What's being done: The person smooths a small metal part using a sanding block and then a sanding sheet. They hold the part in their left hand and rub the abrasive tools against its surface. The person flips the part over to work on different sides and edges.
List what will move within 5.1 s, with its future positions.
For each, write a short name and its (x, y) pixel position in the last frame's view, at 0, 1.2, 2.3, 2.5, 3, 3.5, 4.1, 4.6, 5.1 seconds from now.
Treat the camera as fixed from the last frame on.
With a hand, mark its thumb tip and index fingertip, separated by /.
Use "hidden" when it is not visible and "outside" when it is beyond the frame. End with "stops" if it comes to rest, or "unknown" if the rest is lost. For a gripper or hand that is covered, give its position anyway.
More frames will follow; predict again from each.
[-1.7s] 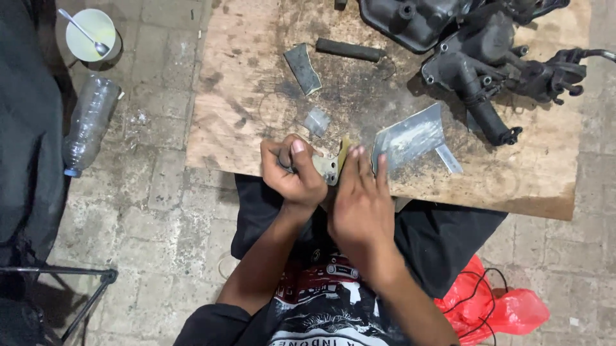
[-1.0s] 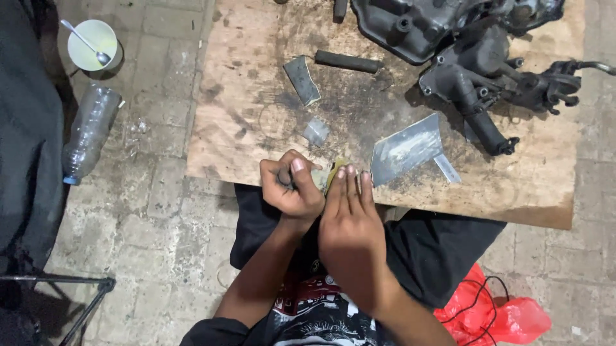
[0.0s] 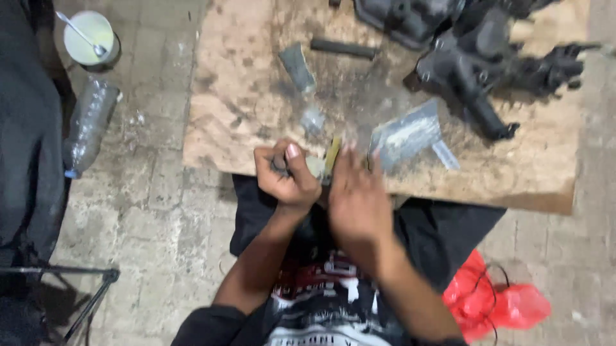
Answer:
folded yellow-backed sandpaper: (333, 154) (326, 163) (334, 160) (337, 155) (337, 162) (370, 159) (335, 160) (335, 157) (343, 155)
left hand: (288, 143)/(290, 167) (289, 155)/(287, 180) (287, 152)/(289, 172) (285, 148)/(288, 170) (281, 147)/(285, 164) (285, 143)/(284, 163) (289, 140)/(288, 162) (288, 137)/(286, 159) (283, 136)/(283, 159)
right hand: (336, 186)/(344, 152) (352, 194)/(342, 151) (345, 194)/(344, 156) (351, 182)/(352, 148) (329, 203)/(350, 145) (367, 163)/(368, 157) (334, 172)/(329, 171) (337, 166)/(332, 162) (348, 162)/(341, 159)

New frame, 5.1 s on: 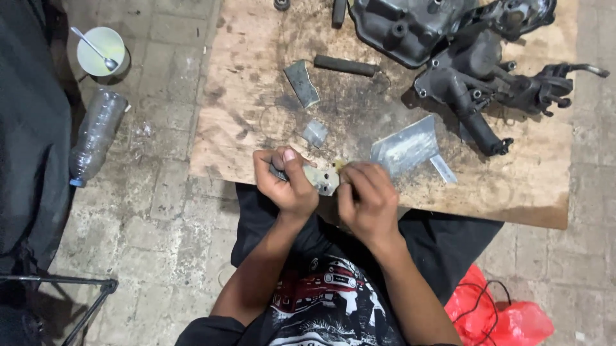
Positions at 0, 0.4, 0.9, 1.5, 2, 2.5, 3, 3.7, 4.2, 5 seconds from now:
small flat metal part with holes: (319, 179) (316, 178) (318, 179) (313, 180) (320, 179) (317, 180) (322, 173) (334, 170) stops
folded yellow-backed sandpaper: (342, 167) (329, 181) (338, 170) (325, 173) (337, 167) (338, 175) (331, 177) (356, 166) (345, 173) (352, 169)
left hand: (285, 149)/(285, 170) (285, 150)/(285, 171) (287, 152)/(286, 173) (287, 156)/(287, 177) (288, 154)/(288, 175) (288, 151)/(288, 174) (291, 144)/(292, 167) (305, 142)/(301, 151) stops
right hand: (346, 174)/(339, 172) (329, 195)/(324, 192) (339, 179)/(337, 178) (330, 182)/(324, 180) (344, 174)/(337, 170) (340, 181)/(340, 180) (334, 189)/(334, 184) (360, 182)/(357, 174) (351, 184)/(346, 178) (354, 182)/(347, 176)

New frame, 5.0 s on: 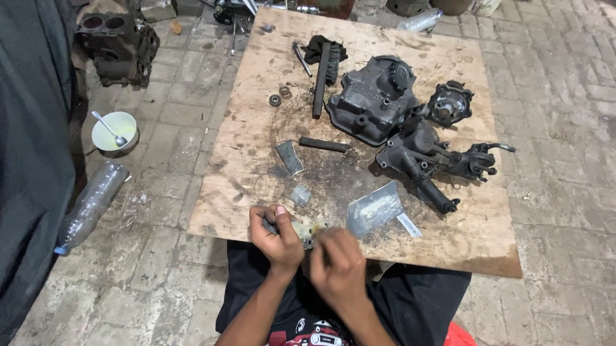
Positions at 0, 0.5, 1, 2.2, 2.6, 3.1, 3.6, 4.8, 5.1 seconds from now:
folded yellow-backed sandpaper: (318, 233) (321, 226) (309, 233) (304, 233) (319, 226) (307, 233) (332, 220) (320, 222) (317, 226)
left hand: (280, 209)/(278, 219) (281, 212)/(277, 220) (281, 212)/(278, 221) (280, 213)/(277, 221) (281, 209)/(278, 216) (281, 211)/(277, 218) (283, 213)/(278, 220) (277, 210)/(274, 230) (276, 211)/(274, 231)
right hand: (320, 244)/(314, 239) (327, 238)/(324, 232) (317, 250)/(313, 242) (312, 250)/(307, 241) (321, 233)/(318, 223) (316, 248)/(310, 236) (337, 227)/(337, 215) (327, 233)/(324, 230) (323, 235)/(318, 228)

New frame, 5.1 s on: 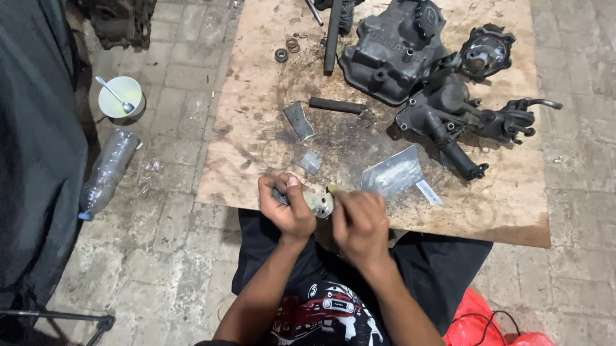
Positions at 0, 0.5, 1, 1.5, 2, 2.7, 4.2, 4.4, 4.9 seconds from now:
small flat metal part with holes: (317, 203) (314, 206) (306, 204) (312, 205) (311, 203) (310, 201) (304, 212) stops
folded yellow-backed sandpaper: (333, 190) (329, 192) (316, 204) (365, 200) (365, 205) (335, 190) (321, 197) (327, 192) (324, 200)
left hand: (289, 174)/(287, 195) (284, 178)/(279, 197) (283, 180)/(280, 198) (280, 178)/(280, 194) (283, 171)/(279, 183) (287, 179)/(282, 188) (282, 190)/(281, 199) (283, 190)/(281, 200) (278, 187)/(276, 198)
right hand: (339, 200)/(333, 193) (336, 201)/(334, 200) (323, 214)/(320, 210) (363, 199)/(365, 196) (361, 204)/(370, 202) (333, 181)/(340, 185) (317, 193)/(324, 200) (329, 186)/(333, 191) (322, 197)/(328, 202)

